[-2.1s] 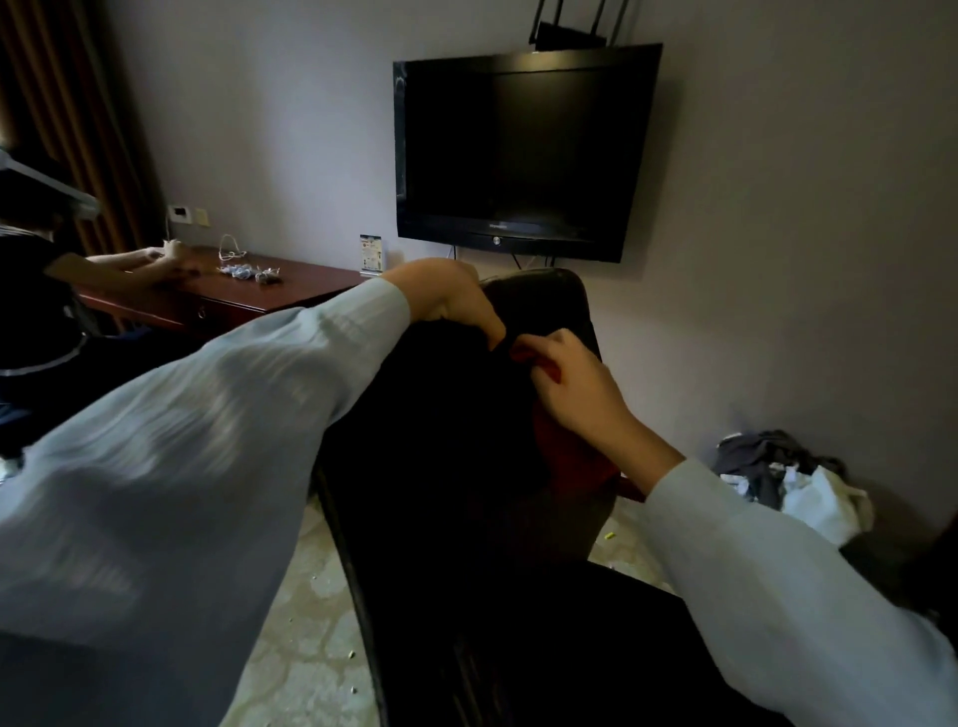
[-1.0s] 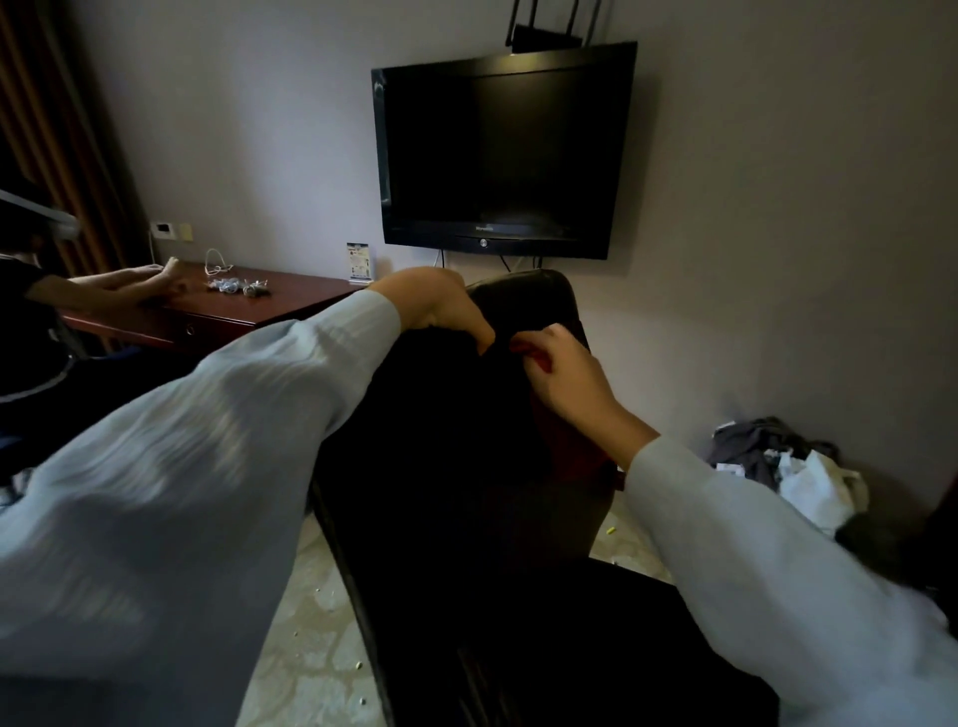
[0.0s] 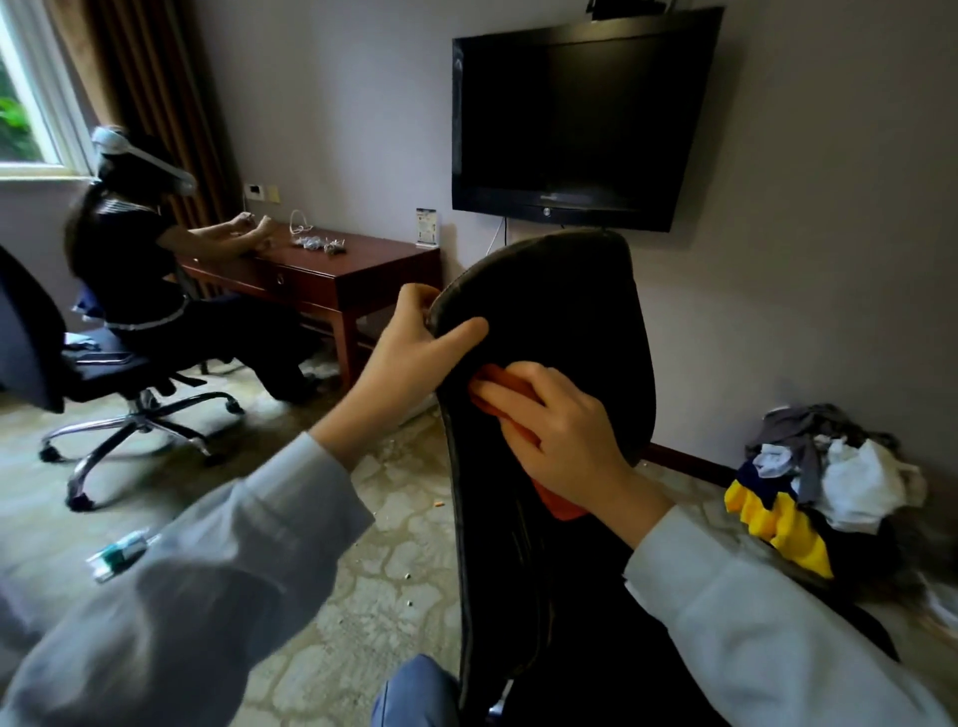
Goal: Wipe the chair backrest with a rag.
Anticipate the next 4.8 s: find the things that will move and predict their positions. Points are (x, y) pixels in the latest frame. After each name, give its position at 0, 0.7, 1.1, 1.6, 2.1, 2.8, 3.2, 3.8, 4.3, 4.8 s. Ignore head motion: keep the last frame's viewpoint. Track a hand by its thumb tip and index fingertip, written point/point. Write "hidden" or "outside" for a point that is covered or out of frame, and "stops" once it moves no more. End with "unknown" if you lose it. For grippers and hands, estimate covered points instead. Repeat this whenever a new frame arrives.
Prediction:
red rag: (536, 450) (574, 560) (565, 567) (587, 616) (535, 609) (526, 556) (535, 526) (528, 603) (478, 648) (469, 643)
black high-back swivel chair: (561, 480) (570, 513) (574, 490) (585, 501) (580, 500) (587, 488) (570, 490) (567, 478) (567, 486) (572, 492)
left hand: (484, 317)/(449, 297) (481, 425)/(447, 393) (488, 460)/(457, 425) (486, 471)/(465, 433) (485, 471)/(461, 433) (467, 488)/(463, 443) (470, 487)/(456, 439) (470, 493)/(458, 450) (467, 497)/(457, 458) (470, 502)/(461, 462)
right hand: (501, 399)/(476, 369) (563, 487)/(542, 453) (543, 509)/(526, 465) (576, 542)/(558, 501) (527, 547)/(504, 515) (514, 482)/(499, 441) (528, 525)/(518, 504) (515, 527)/(506, 483) (480, 551)/(497, 507) (482, 519)/(499, 474)

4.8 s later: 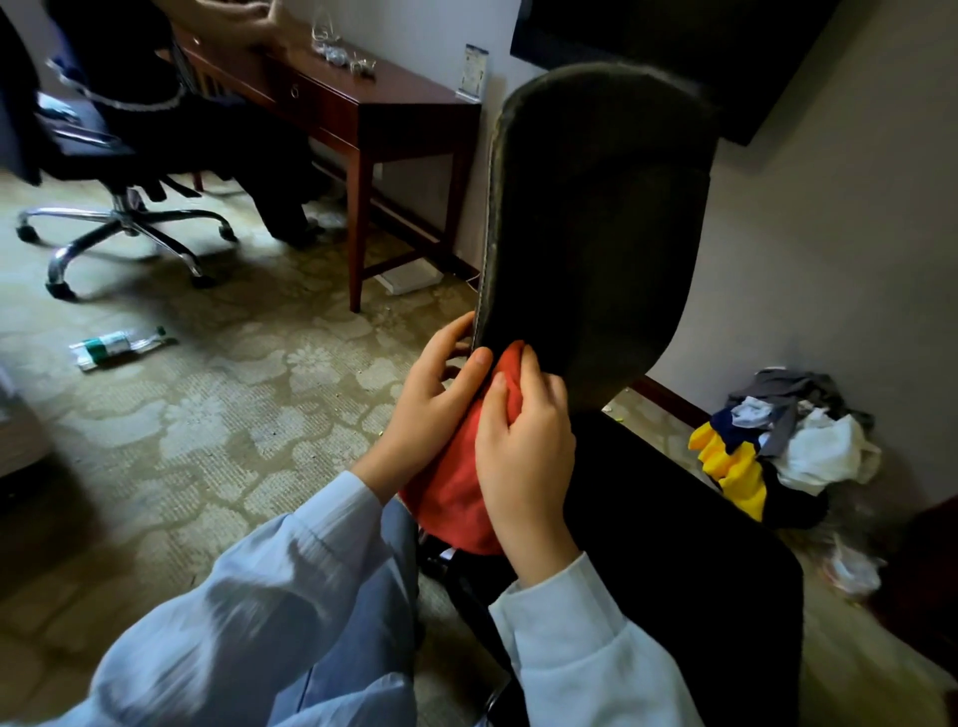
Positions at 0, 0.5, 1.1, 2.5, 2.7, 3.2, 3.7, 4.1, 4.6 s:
red rag: (460, 480) (500, 461) (497, 510) (534, 500) (556, 570) (532, 524) (552, 603) (542, 545) (515, 597)
left hand: (490, 351)/(484, 312) (491, 349)/(485, 312) (485, 348)/(484, 314) (479, 391)/(466, 354) (473, 391)/(463, 354) (479, 389)/(463, 358) (476, 391)/(457, 356) (483, 387)/(465, 354) (481, 395)/(462, 359)
right hand: (500, 370)/(525, 331) (505, 390)/(517, 350) (480, 488)/(487, 453) (547, 452)/(541, 420) (547, 530)/(538, 492) (550, 462)/(546, 425) (538, 527)/(520, 498) (562, 488)/(556, 452) (525, 534)/(518, 505)

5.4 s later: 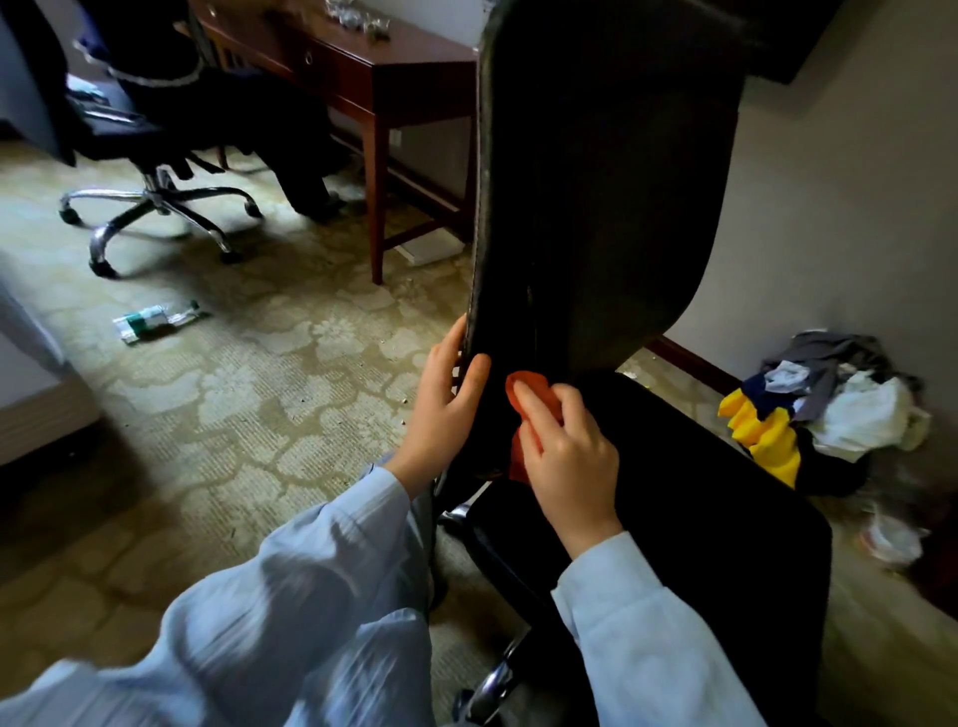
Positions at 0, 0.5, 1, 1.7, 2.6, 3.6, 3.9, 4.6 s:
red rag: (527, 417) (513, 538) (533, 452) (486, 531) (442, 536) (470, 510) (466, 545) (498, 528)
black high-back swivel chair: (596, 330) (591, 329) (591, 323) (588, 354) (585, 358) (581, 361) (575, 358) (575, 354)
left hand: (486, 353)/(468, 310) (485, 351)/(470, 307) (484, 353)/(471, 309) (440, 480)/(449, 449) (437, 491)/(451, 453) (484, 497)/(485, 484) (463, 502)/(452, 491) (489, 485)/(497, 496)
right hand: (530, 411)/(521, 384) (515, 464)/(508, 442) (548, 411)/(546, 380) (502, 496)/(511, 472) (472, 476)/(482, 485) (490, 488)/(480, 472) (518, 468)/(541, 458) (526, 467)/(549, 426)

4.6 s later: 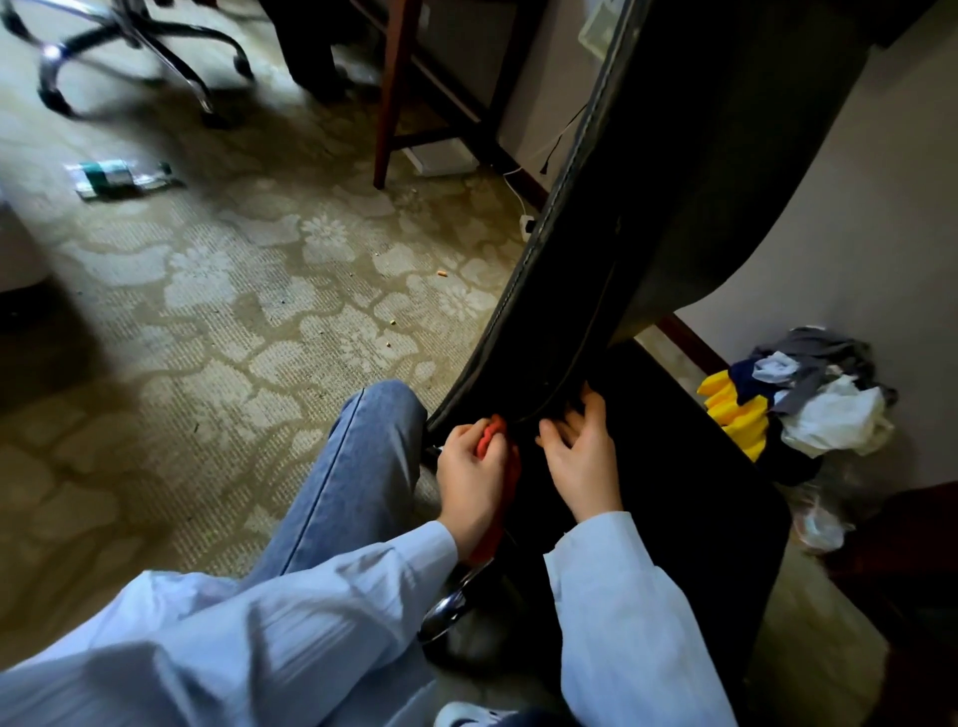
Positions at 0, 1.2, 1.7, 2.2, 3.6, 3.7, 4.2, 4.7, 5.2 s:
red rag: (498, 480) (499, 482) (555, 459) (588, 294) (527, 316) (506, 338) outside (784, 322) (581, 381)
black high-back swivel chair: (621, 312) (620, 312) (633, 307) (667, 290) (657, 322) (643, 329) (632, 390) (640, 411) (627, 392)
left hand: (496, 435)/(503, 447) (496, 420)/(498, 440) (562, 392)/(571, 396) (631, 276)/(633, 242) (567, 287)/(561, 275) (557, 309)/(542, 301) unknown
right hand: (541, 424)/(572, 384) (551, 450)/(576, 384) (569, 398)/(535, 410) (593, 373)/(626, 310) (623, 294)/(672, 217) (649, 289)/(699, 208) (778, 329)/(852, 229) (703, 391)/(782, 300) (674, 396)/(736, 311)

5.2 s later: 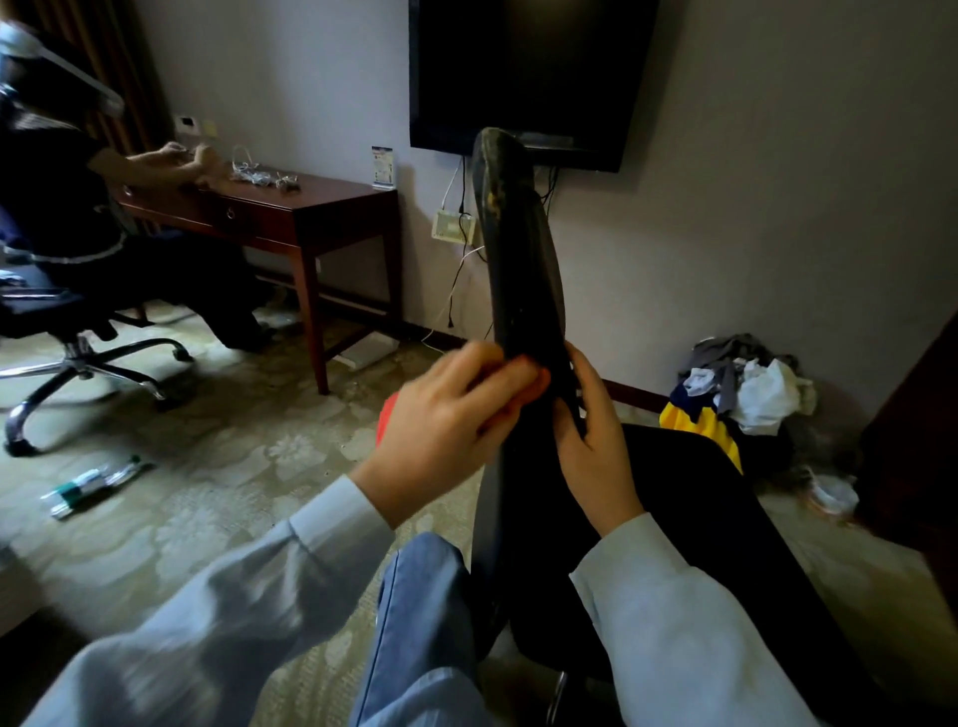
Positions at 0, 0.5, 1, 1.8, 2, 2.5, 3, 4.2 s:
red rag: (486, 397) (482, 289) (488, 435) (468, 474) (461, 393) (475, 472) (472, 419) (483, 484)
black high-back swivel chair: (539, 412) (528, 406) (531, 389) (529, 395) (531, 393) (525, 391) (531, 390) (530, 405)
left hand: (523, 389)/(537, 358) (503, 268)/(504, 237) (498, 426)/(509, 400) (475, 461)/(484, 441) (475, 378)/(472, 356) (484, 469)/(494, 446) (485, 408)/(487, 387) (497, 482)/(504, 466)
right hand: (549, 393)/(554, 339) (541, 406)/(552, 353) (534, 415)/(549, 364) (530, 444)/(552, 384) (517, 454)/(553, 388) (519, 459)/(556, 395) (520, 487)/(564, 421) (517, 510)/(565, 444)

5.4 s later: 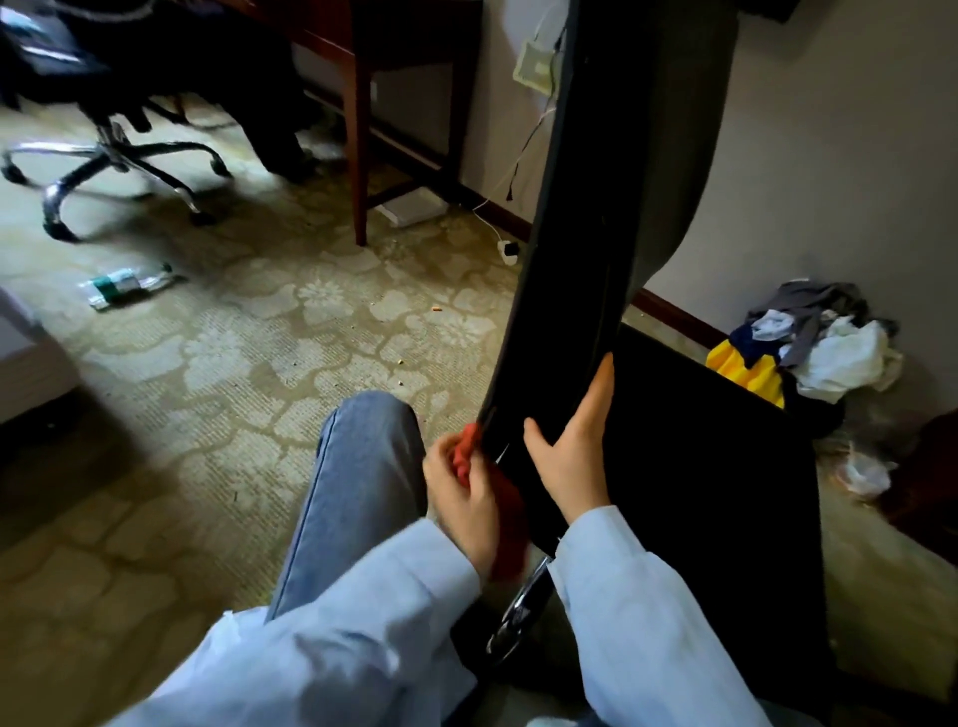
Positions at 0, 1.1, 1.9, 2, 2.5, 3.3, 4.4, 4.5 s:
red rag: (491, 495) (486, 490) (497, 433) (485, 419) (489, 466) (501, 392) (538, 451) (539, 459)
black high-back swivel chair: (596, 292) (592, 294) (592, 290) (591, 290) (591, 287) (598, 270) (594, 277) (595, 278)
left hand: (476, 448)/(472, 436) (454, 457)/(451, 447) (469, 391)/(480, 369) (453, 377)/(463, 352) (462, 421)/(461, 412) (489, 351)/(479, 337) (514, 413)/(530, 418) (509, 414)/(527, 420)
right hand: (528, 418)/(602, 355) (531, 430)/(565, 361) (528, 424)/(561, 346) (532, 421)/(559, 344) (538, 420)/(564, 348) (529, 419)/(559, 345) (564, 436)/(589, 371) (570, 440)/(597, 373)

